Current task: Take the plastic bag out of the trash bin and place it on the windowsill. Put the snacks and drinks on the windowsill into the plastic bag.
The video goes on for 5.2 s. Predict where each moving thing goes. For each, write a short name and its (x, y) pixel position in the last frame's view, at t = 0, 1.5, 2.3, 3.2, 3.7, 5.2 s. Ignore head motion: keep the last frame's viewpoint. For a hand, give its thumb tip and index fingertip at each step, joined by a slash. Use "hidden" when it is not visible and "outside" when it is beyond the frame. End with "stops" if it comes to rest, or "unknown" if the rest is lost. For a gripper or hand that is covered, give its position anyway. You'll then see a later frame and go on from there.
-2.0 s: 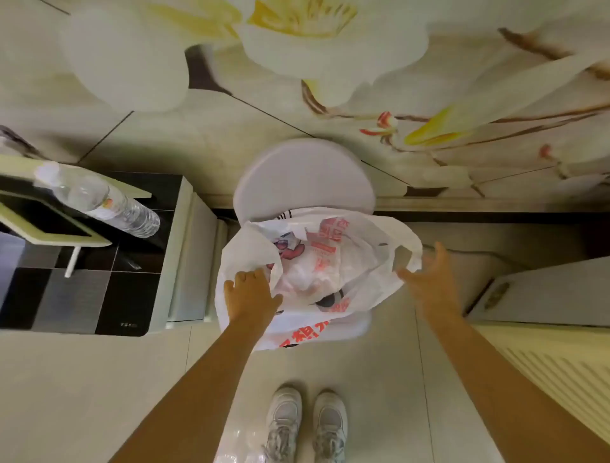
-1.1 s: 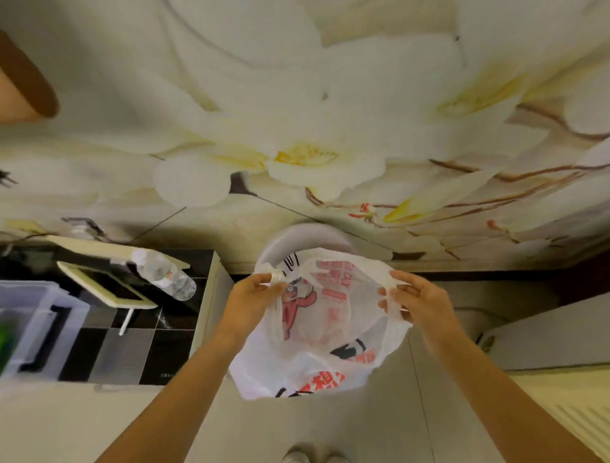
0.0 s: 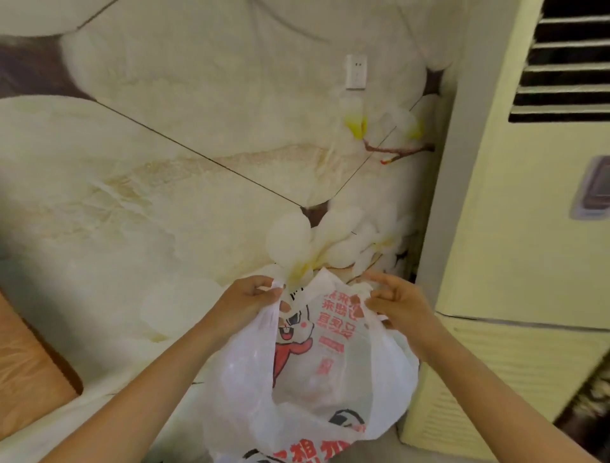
white plastic bag with red print: (313, 377) outside outside outside outside outside
left hand: (282, 289)/(286, 289) outside outside outside outside outside

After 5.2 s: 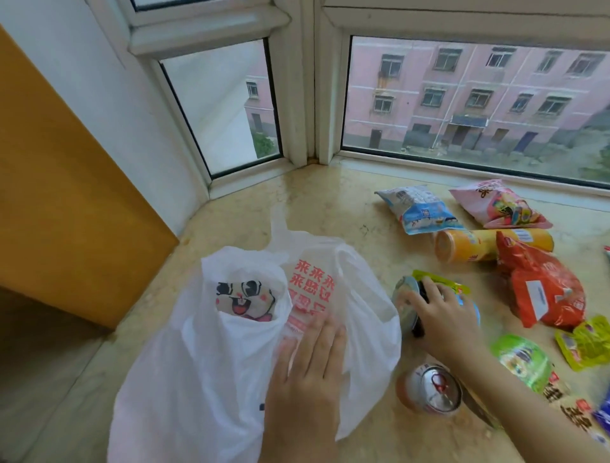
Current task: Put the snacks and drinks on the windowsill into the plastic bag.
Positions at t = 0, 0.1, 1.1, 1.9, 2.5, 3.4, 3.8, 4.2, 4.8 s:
white plastic bag with red print: (253, 348) (249, 348) (254, 356) (240, 350) (240, 350) (240, 350) (240, 350) (243, 359) (235, 347)
blue instant noodle cup: (429, 305) (418, 292) (277, 296) (279, 285) stops
green instant noodle cup: (515, 368) (515, 368) (515, 368) (515, 368) (507, 381) (474, 376) (379, 312) (301, 331) (227, 317)
left hand: (332, 355)/(342, 328) (321, 341)/(335, 306) (213, 353)/(227, 290) (286, 328)/(285, 283) (489, 388)/(484, 349) (437, 434)/(424, 370) (316, 344)/(303, 315) (253, 333)/(255, 298) (187, 336)/(176, 270)
right hand: (429, 350)/(416, 305) (411, 338)/(421, 291) (272, 335)/(276, 282) (300, 323)/(311, 283) (515, 405)/(519, 359) (482, 419)/(479, 346) (374, 373)/(404, 270) (274, 380)/(308, 318) (197, 358)/(233, 317)

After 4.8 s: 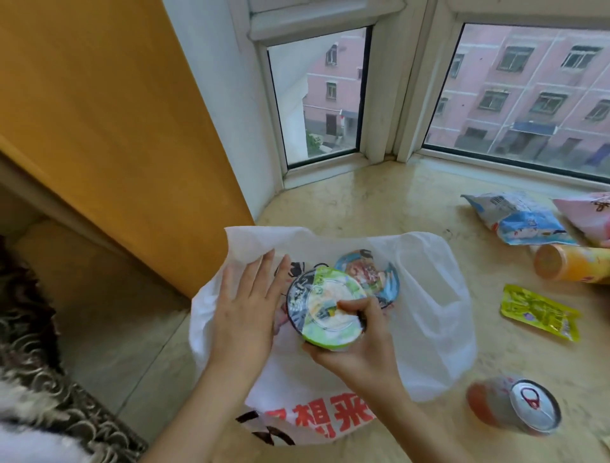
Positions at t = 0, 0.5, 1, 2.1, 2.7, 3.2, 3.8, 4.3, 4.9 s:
white plastic bag with red print: (329, 339) (326, 324) (327, 317) (327, 317) (307, 308) (306, 301) (301, 298) stops
green instant noodle cup: (328, 307) (296, 271) (316, 266) stops
red and silver drink can: (517, 405) (517, 405) (517, 405) (516, 402) (535, 388) (454, 296) (415, 291) stops
left hand: (279, 320)/(278, 254) (274, 307)/(275, 239) (287, 293)/(306, 253) (501, 389)/(498, 351) (462, 348)/(419, 288) (494, 428)/(493, 386) (410, 324)/(393, 276) (472, 307)/(447, 272) (568, 346)/(579, 321)
right hand: (303, 344)/(339, 308) (285, 297)/(309, 282) (329, 292)/(318, 281) (503, 424)/(522, 377) (521, 406)/(535, 361) (449, 319)/(450, 265) (406, 305)/(417, 270) (482, 303)/(488, 279) outside

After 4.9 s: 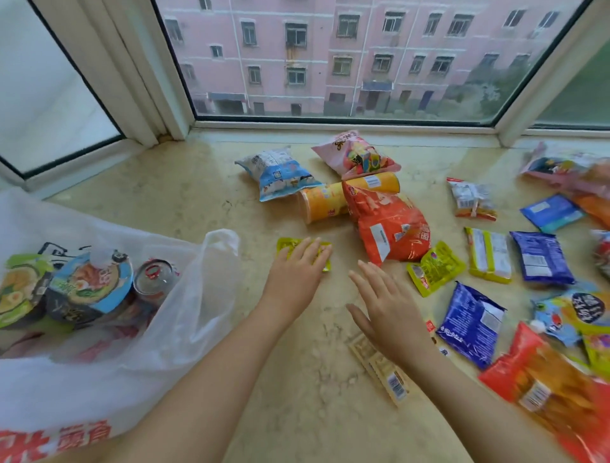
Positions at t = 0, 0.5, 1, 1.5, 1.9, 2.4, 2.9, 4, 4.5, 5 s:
small yellow-green snack packet: (303, 253) (329, 281) (336, 338) (347, 362) (341, 370) (221, 324) (68, 311) (105, 341) (80, 350) (80, 350)
beige snack packet: (398, 374) (398, 374) (412, 361) (400, 372) (384, 370) (305, 326) (37, 291) (135, 350) (128, 349) (128, 349)
left hand: (318, 278)/(323, 252) (335, 285)/(327, 258) (348, 331)/(337, 315) (360, 357)/(350, 340) (357, 365)/(349, 348) (215, 319)/(205, 296) (34, 330)/(35, 295) (72, 376)/(85, 365) (199, 353)/(211, 330) (361, 361)/(365, 336)
right hand: (350, 303)/(355, 277) (382, 352)/(381, 316) (370, 390)/(374, 336) (373, 375)/(431, 340) (383, 369)/(394, 356) (321, 322)/(338, 287) (76, 289)/(72, 266) (135, 380)/(138, 359) (246, 374)/(249, 343) (416, 382)/(419, 351)

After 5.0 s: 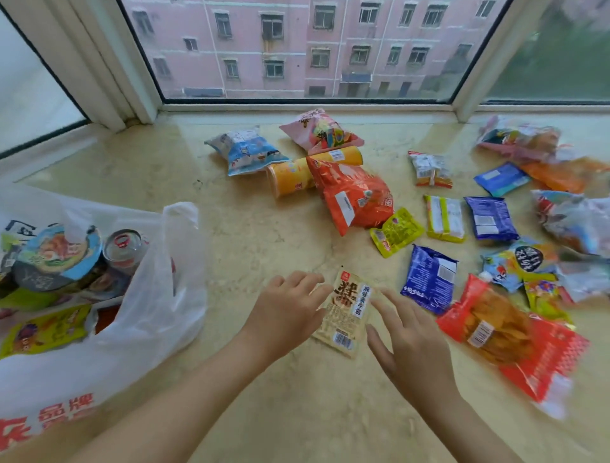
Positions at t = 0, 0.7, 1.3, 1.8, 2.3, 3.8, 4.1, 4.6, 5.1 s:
beige snack packet: (345, 311) (360, 294) (348, 288) (314, 292) (147, 256) (83, 325) (59, 327) (53, 328) (53, 328)
dark blue snack packet: (430, 279) (427, 272) (398, 278) (362, 301) (244, 276) (125, 319) (120, 320) (123, 310) (123, 310)
left hand: (324, 311)/(328, 290) (369, 307)/(373, 265) (351, 304)/(349, 265) (315, 322)/(311, 291) (135, 297)/(135, 248) (35, 369)/(58, 338) (47, 344)/(73, 335) (102, 307)/(113, 285) (247, 275)/(248, 247)
right hand: (372, 324)/(376, 298) (396, 282)/(427, 255) (385, 294)/(403, 258) (351, 329)/(359, 284) (231, 311)/(233, 248) (146, 338)/(113, 317) (97, 348)/(121, 326) (135, 327)/(144, 295) (286, 294)/(297, 268)

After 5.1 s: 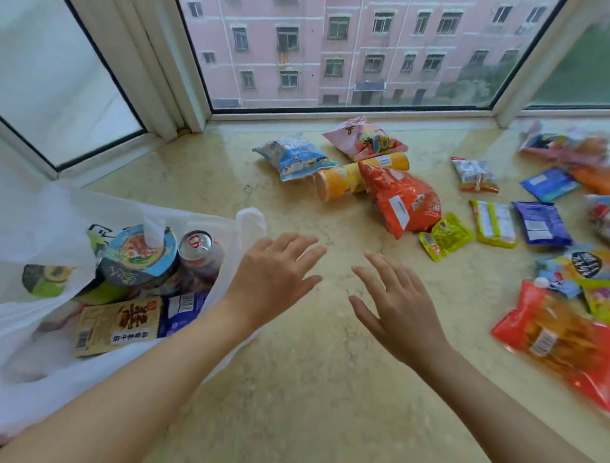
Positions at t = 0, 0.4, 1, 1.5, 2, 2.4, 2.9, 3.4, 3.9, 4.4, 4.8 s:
white plastic bag with red print: (114, 301) (114, 301) (114, 301) (114, 301) (114, 301) (114, 301) (114, 301) (114, 301) (114, 301) (114, 301) (154, 323)
red chip bag: (402, 200) (402, 200) (399, 202) (364, 234) (370, 249) (365, 257) (305, 193) (90, 236) (64, 255) (121, 241) (125, 251)
small yellow-green snack packet: (445, 237) (445, 237) (436, 246) (444, 277) (446, 256) (435, 260) (398, 226) (104, 278) (148, 314) (124, 318) (124, 318)
left hand: (316, 275)/(315, 248) (369, 256)/(371, 220) (387, 216)/(419, 194) (341, 237)/(353, 236) (382, 261)/(354, 214) (377, 274)/(373, 216) (301, 212)/(274, 145) (73, 264)/(7, 196) (38, 285)/outside (96, 285)/(25, 216) (30, 324)/(9, 251)
right hand: (354, 294)/(360, 269) (421, 262)/(425, 240) (443, 264)/(425, 228) (448, 299)/(443, 264) (441, 280)/(449, 242) (429, 285)/(438, 243) (382, 256)/(399, 205) (108, 318)/(116, 247) (171, 323)/(158, 279) (79, 255)/(115, 219) (127, 240)/(138, 248)

